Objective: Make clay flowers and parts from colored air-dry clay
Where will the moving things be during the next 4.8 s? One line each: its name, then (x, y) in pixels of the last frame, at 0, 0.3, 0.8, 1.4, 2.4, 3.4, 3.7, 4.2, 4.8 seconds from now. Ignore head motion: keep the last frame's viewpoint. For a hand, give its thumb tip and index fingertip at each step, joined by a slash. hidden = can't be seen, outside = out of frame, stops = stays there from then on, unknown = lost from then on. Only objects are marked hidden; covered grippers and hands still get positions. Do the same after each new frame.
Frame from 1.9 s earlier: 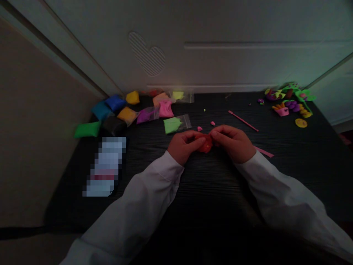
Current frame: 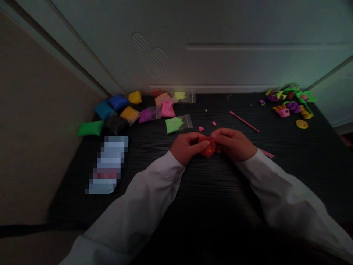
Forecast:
flat red clay piece: (208, 148) (207, 149) (206, 148) (207, 141) (208, 148) (206, 141) stops
left hand: (210, 143)/(212, 144) (209, 143)/(210, 146) (209, 143)/(208, 145) (210, 143)/(206, 134) (209, 142)/(208, 142) (207, 137)/(206, 134) (207, 139)/(206, 136) (206, 137)/(204, 131) (205, 139)/(206, 130)
right hand: (212, 136)/(211, 140) (211, 139)/(211, 142) (211, 138)/(208, 139) (212, 137)/(209, 137) (209, 140)/(206, 137) (211, 137)/(209, 131) (211, 139)/(209, 137) (210, 140)/(209, 133) (210, 139)/(207, 134)

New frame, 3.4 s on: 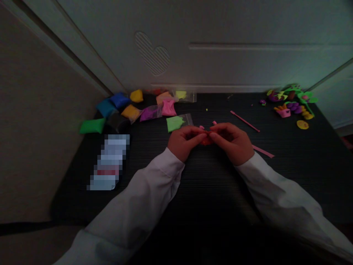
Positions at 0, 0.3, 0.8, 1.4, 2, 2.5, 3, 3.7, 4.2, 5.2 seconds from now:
right hand: (211, 136)/(209, 130) (211, 138)/(209, 136) (210, 139)/(209, 132) (210, 138)/(208, 133) (210, 138)/(207, 133) (210, 137)/(213, 133) (211, 136)/(209, 132) (210, 138)/(209, 138) (210, 136)/(211, 137) (215, 133)/(210, 131)

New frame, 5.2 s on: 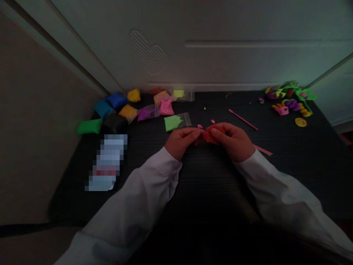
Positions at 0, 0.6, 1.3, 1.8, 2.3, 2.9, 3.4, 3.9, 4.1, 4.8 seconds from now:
flat red clay piece: (209, 135) (211, 136) (209, 137) (208, 136) (207, 136) (206, 133) (206, 130) (205, 128) (205, 129) (207, 143)
left hand: (201, 133)/(206, 134) (206, 135)/(208, 136) (204, 133)/(205, 137) (204, 135)/(207, 139) (208, 139)/(210, 139) (211, 144)/(210, 140) (205, 137)/(205, 135) (200, 132)/(199, 129) (200, 131)/(198, 128) (202, 134)/(203, 135)
right hand: (212, 132)/(207, 129) (209, 133)/(206, 130) (207, 134)/(205, 131) (208, 133)/(207, 130) (209, 133)/(208, 130) (211, 130)/(211, 128) (214, 128)/(212, 129) (209, 133)/(208, 135) (209, 134)/(210, 138) (208, 138)/(206, 138)

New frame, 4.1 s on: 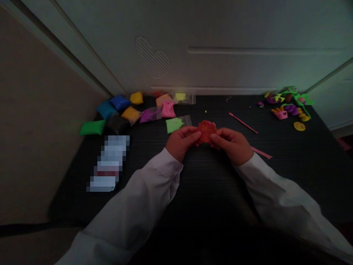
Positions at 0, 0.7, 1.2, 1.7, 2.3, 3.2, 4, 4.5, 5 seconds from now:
flat red clay piece: (206, 132) (209, 146) (209, 147) (210, 144) (207, 137) (206, 142) (206, 144) (206, 141) (204, 138)
left hand: (202, 134)/(200, 131) (203, 137)/(204, 137) (206, 140)/(205, 138) (205, 138)/(205, 136) (202, 134)/(203, 135) (204, 136)/(203, 134) (206, 138)/(206, 136) (206, 137)/(206, 134) (204, 137)/(206, 133)
right hand: (211, 137)/(212, 141) (209, 141)/(207, 141) (208, 142)/(206, 142) (209, 141)/(209, 135) (213, 133)/(209, 132) (210, 138)/(209, 136) stops

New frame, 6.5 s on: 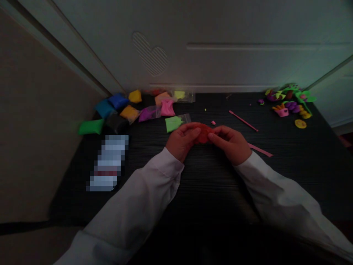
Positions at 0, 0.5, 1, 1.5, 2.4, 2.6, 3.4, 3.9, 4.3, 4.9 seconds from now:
flat red clay piece: (202, 133) (204, 133) (205, 136) (207, 138) (205, 142) stops
left hand: (201, 131)/(201, 126) (202, 134)/(200, 126) (204, 138)/(202, 128) (205, 139)/(206, 134) (206, 137)/(206, 136) (202, 135)/(202, 134) (204, 135)/(204, 134) (205, 136)/(204, 137) (205, 136)/(205, 135) (200, 131)/(199, 124)

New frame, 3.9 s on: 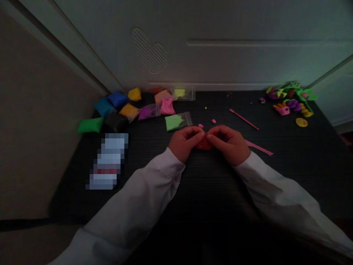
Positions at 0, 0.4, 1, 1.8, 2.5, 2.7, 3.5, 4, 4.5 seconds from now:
flat red clay piece: (205, 142) (205, 142) (206, 140) (206, 146) (207, 150) (207, 146) (204, 139) (200, 136) (199, 133)
left hand: (205, 135)/(204, 135) (205, 134)/(205, 134) (200, 129)/(199, 122) (224, 163)/(224, 141) (206, 149)/(206, 144) (206, 143)/(206, 136) (201, 135)/(202, 127) (198, 132)/(199, 126) (195, 129)/(195, 122)
right hand: (208, 137)/(207, 137) (208, 137)/(207, 135) (210, 134)/(212, 134) (234, 117)/(230, 114) (215, 122)/(214, 120) (216, 121)/(216, 117) (212, 127)/(212, 124) (214, 129)/(212, 124) (214, 133)/(205, 126)

